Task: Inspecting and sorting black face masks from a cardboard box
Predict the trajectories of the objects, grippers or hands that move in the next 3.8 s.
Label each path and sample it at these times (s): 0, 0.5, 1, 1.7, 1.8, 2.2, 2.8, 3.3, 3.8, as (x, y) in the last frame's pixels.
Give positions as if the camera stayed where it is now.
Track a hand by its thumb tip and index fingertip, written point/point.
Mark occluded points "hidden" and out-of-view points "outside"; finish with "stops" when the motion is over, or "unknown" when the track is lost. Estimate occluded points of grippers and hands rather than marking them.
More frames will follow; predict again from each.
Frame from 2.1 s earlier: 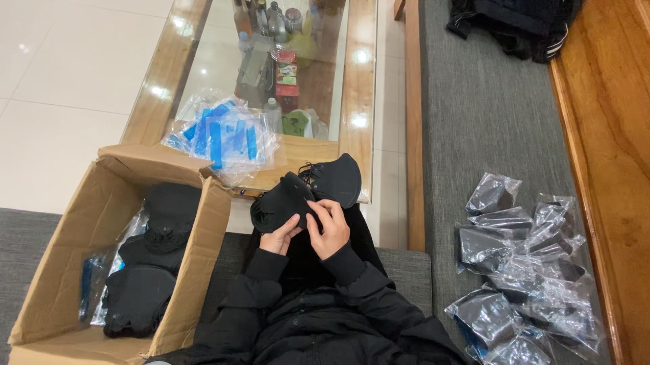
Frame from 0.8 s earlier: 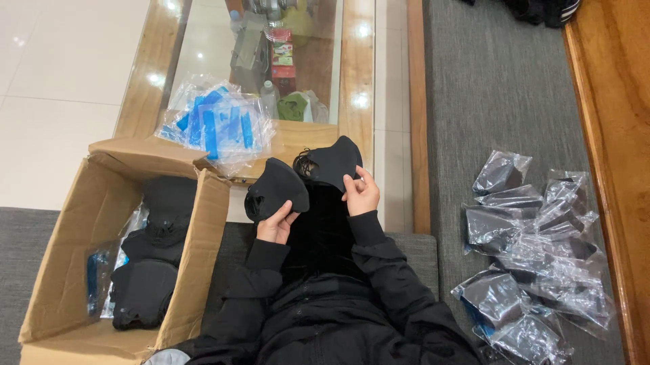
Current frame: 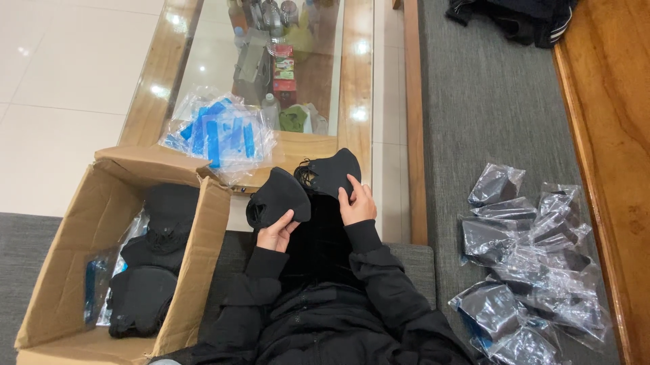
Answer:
black face mask: hidden hidden hidden (294, 191) (294, 190) (291, 193) (327, 169) (332, 173) (333, 173)
right hand: (342, 188)/(348, 176) (329, 192)/(337, 177) (309, 210)/(315, 187) (308, 210)/(309, 201) (304, 212)/(305, 207) (310, 208)/(310, 201) (341, 187)/(343, 185) (346, 188)/(356, 177) (345, 189)/(356, 173)

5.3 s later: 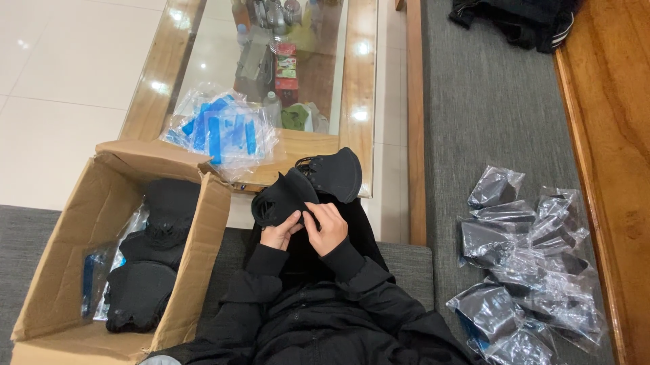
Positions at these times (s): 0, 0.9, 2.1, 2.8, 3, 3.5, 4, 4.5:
black face mask: (298, 188) (332, 170) stops
left hand: (304, 203)/(295, 203) (292, 207)/(290, 215) (295, 209)/(294, 221) (306, 206)/(300, 217) (303, 204)/(299, 216) (304, 205)/(299, 210) (303, 205)/(296, 204) (303, 205)/(295, 200)
right hand: (303, 212)/(303, 204) (343, 185)/(351, 180) (344, 186)/(353, 169) (306, 208)/(314, 182) (307, 210)/(313, 184) (308, 207)/(312, 201) (307, 211)/(307, 204) (308, 207)/(304, 202)

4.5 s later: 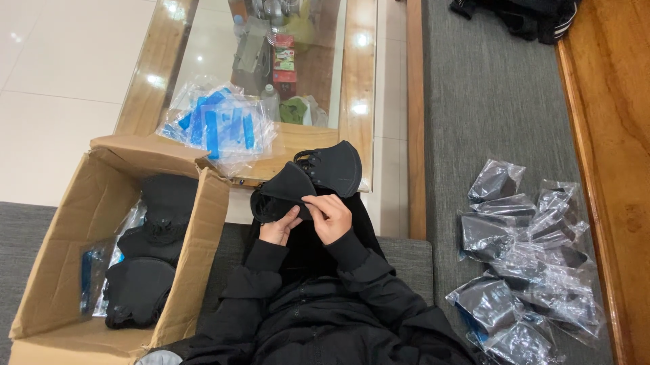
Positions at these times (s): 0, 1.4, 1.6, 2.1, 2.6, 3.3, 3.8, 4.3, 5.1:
black face mask: (288, 185) (334, 166) (334, 166) (338, 166) (338, 166) (338, 166) (338, 166) (338, 166) hidden
black face mask: hidden hidden hidden hidden hidden (298, 185) (298, 184) (310, 173) (332, 166)
left hand: (302, 200)/(294, 195) (294, 201)/(292, 213) (295, 201)/(291, 214) (301, 197)/(297, 208) (305, 201)/(299, 211) (305, 201)/(295, 198) (305, 204)/(296, 201) (295, 206)/(292, 207) (294, 201)/(291, 210)
right hand: (308, 202)/(303, 197) (344, 182)/(350, 171) (343, 182)/(350, 171) (319, 194)/(322, 180) (309, 203)/(316, 179) (308, 204)/(308, 196) (310, 203)/(310, 197) (329, 185)/(332, 181) (345, 182)/(356, 163)

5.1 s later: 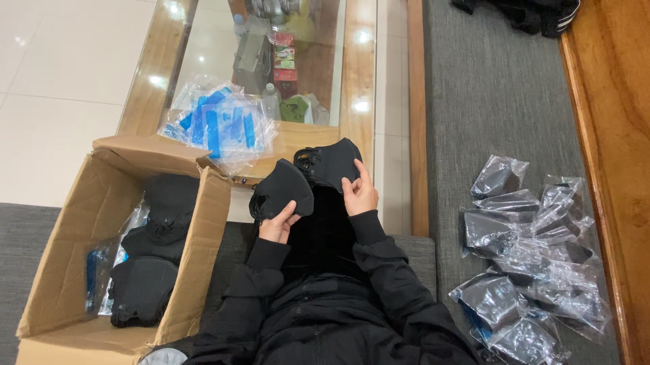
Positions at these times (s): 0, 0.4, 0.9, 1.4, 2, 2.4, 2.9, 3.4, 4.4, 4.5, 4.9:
black face mask: hidden hidden hidden hidden hidden (302, 184) (299, 183) (294, 183) (334, 162) stops
right hand: (346, 180)/(356, 161) (344, 181)/(352, 164) (344, 181)/(352, 163) (316, 192)/(319, 174) (312, 199)/(314, 177) (304, 203)/(305, 194) (309, 202)/(308, 195) (315, 193)/(311, 187) (349, 180)/(358, 168) stops

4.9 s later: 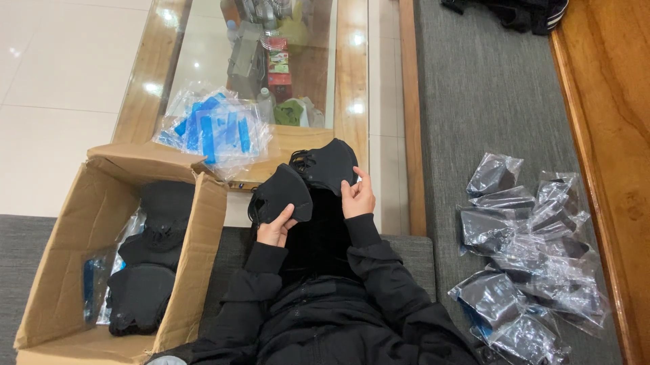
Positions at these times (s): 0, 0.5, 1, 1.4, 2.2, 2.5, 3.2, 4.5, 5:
black face mask: hidden hidden hidden (296, 187) (310, 167) (323, 162) (328, 165) (336, 164) (336, 164)
left hand: (291, 207)/(289, 219) (297, 200)/(291, 212) (300, 200)/(293, 207) (300, 201)/(292, 203) (290, 201)/(282, 193) (288, 204)/(282, 198) (293, 201)/(288, 203) (301, 205)/(290, 194) (297, 203)/(288, 196)
right hand: (345, 183)/(354, 169) (301, 203)/(310, 181) (306, 203)/(308, 180) (303, 205)/(306, 199) (327, 184)/(331, 179) (339, 182)/(344, 173) (342, 182)/(350, 166) (308, 201)/(307, 189) (302, 205)/(302, 200)

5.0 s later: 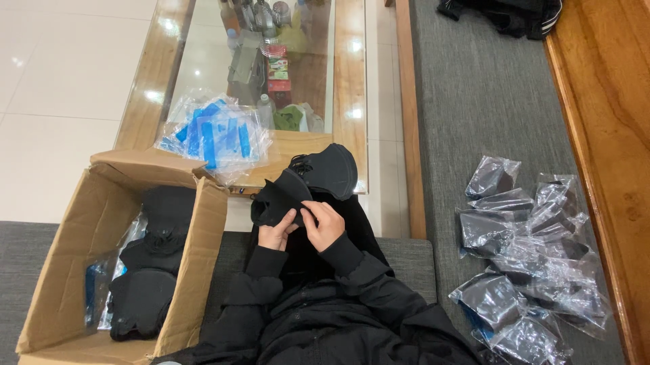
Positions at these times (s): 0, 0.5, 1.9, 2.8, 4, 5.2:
black face mask: (292, 188) (306, 174) (329, 168) (332, 170) (332, 170) hidden
black face mask: hidden hidden hidden hidden (297, 189) (327, 168)
right hand: (302, 208)/(301, 203) (324, 188)/(325, 183) (340, 185)/(347, 170) (307, 206)/(310, 182) (307, 206)/(308, 200) (339, 183)/(348, 170)

